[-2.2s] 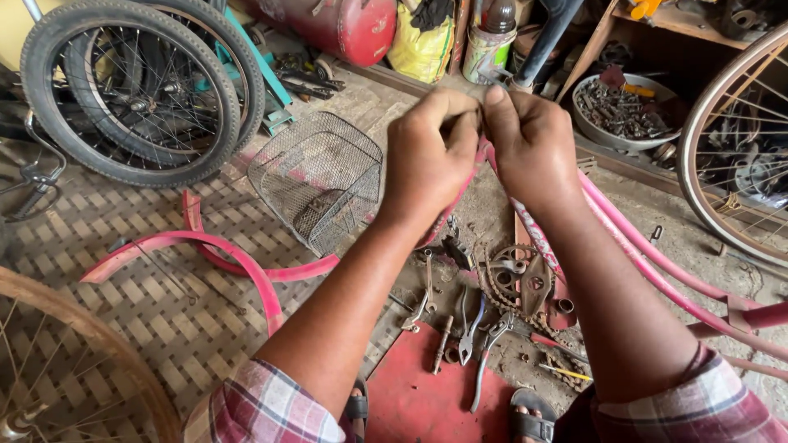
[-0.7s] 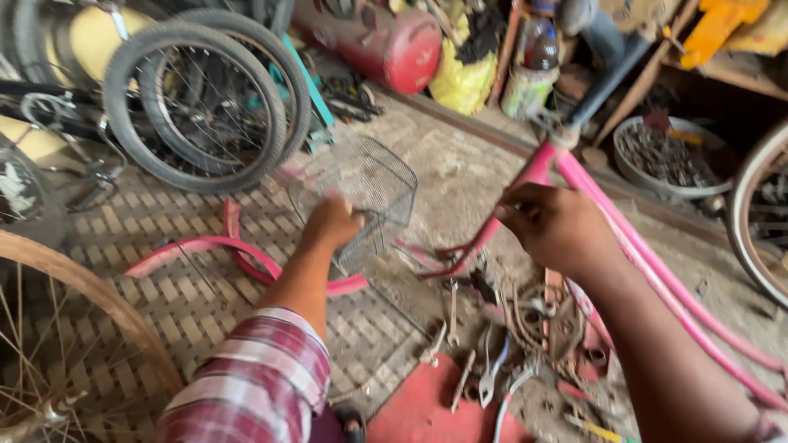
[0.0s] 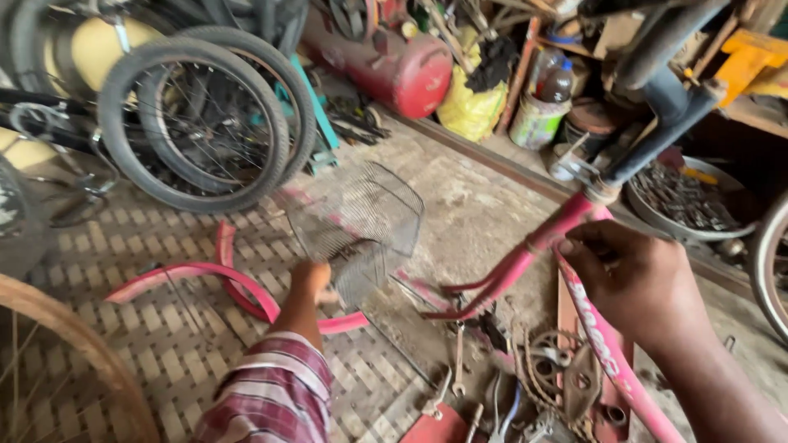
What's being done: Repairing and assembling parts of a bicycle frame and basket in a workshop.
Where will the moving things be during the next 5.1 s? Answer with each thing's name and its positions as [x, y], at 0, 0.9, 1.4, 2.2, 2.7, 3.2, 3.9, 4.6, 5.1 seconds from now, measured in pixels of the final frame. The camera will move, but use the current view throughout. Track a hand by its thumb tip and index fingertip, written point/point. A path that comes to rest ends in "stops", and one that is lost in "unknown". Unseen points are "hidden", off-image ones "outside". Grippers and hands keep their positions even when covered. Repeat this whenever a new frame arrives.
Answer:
wire mesh bicycle basket: [357, 231] [270, 178] [316, 192] [313, 258] stops
pink curved fender: [209, 269] [209, 269] [209, 269] [213, 307] [184, 329] [242, 374] [392, 330] stops
pink bicycle frame: [597, 314] [597, 314] [597, 314] [597, 314] [597, 314] [597, 314] [597, 314] [597, 314] [762, 399]
left hand: [331, 252]/[323, 260] [305, 207]/[308, 210] [331, 236]/[324, 240] [241, 318]/[209, 337] [157, 320]/[165, 306] [270, 333]/[269, 326] [503, 180]/[502, 169] [628, 226]/[603, 222] [651, 245]/[617, 243]
right hand: [571, 252]/[579, 239] [591, 252]/[604, 229] [575, 263]/[586, 232] [531, 275]/[535, 247] [520, 299]/[528, 265] [531, 313]/[530, 273] [685, 328]/[695, 289] outside outside

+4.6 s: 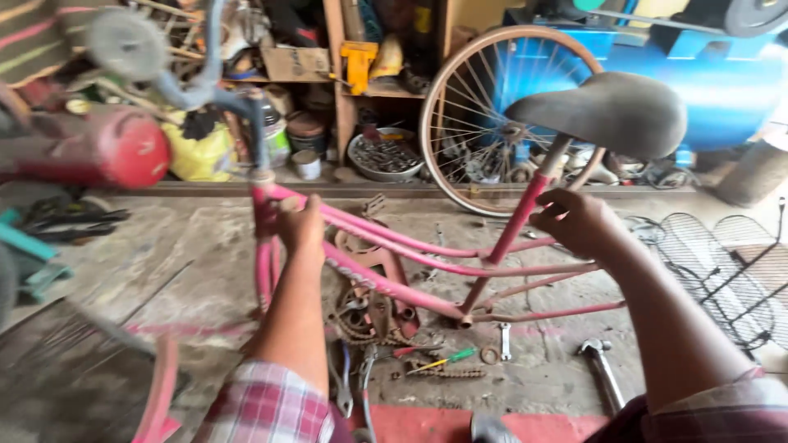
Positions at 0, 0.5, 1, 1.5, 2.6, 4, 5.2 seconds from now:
pink bicycle frame: [412, 256] [431, 250] [418, 248] [440, 221] [433, 235] [444, 187] [428, 126]
left hand: [316, 195]/[305, 200] [338, 199]/[327, 208] [329, 199]/[336, 201] [398, 164]/[391, 175] [366, 202]/[368, 211] [242, 121]/[220, 108] [256, 50]/[253, 56]
right hand: [533, 220]/[539, 201] [528, 213]/[529, 222] [518, 221]/[518, 228] [519, 161]/[522, 169] [540, 354]/[527, 332] [545, 185]/[546, 190] [552, 137]/[571, 96]

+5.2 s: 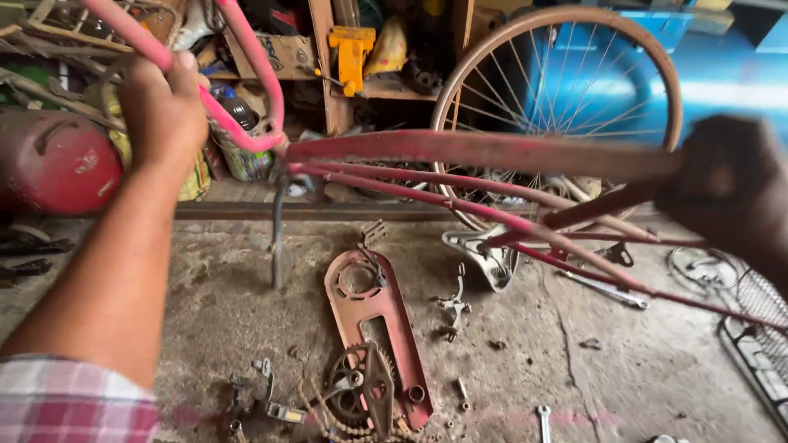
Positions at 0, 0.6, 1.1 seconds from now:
pink bicycle frame: [456, 191] [457, 153] [442, 152]
left hand: [181, 60]/[181, 69] [193, 18]/[177, 23] [286, 152]/[257, 133]
right hand: [651, 198]/[700, 140] [598, 59]/[621, 40] [555, 147]/[598, 86]

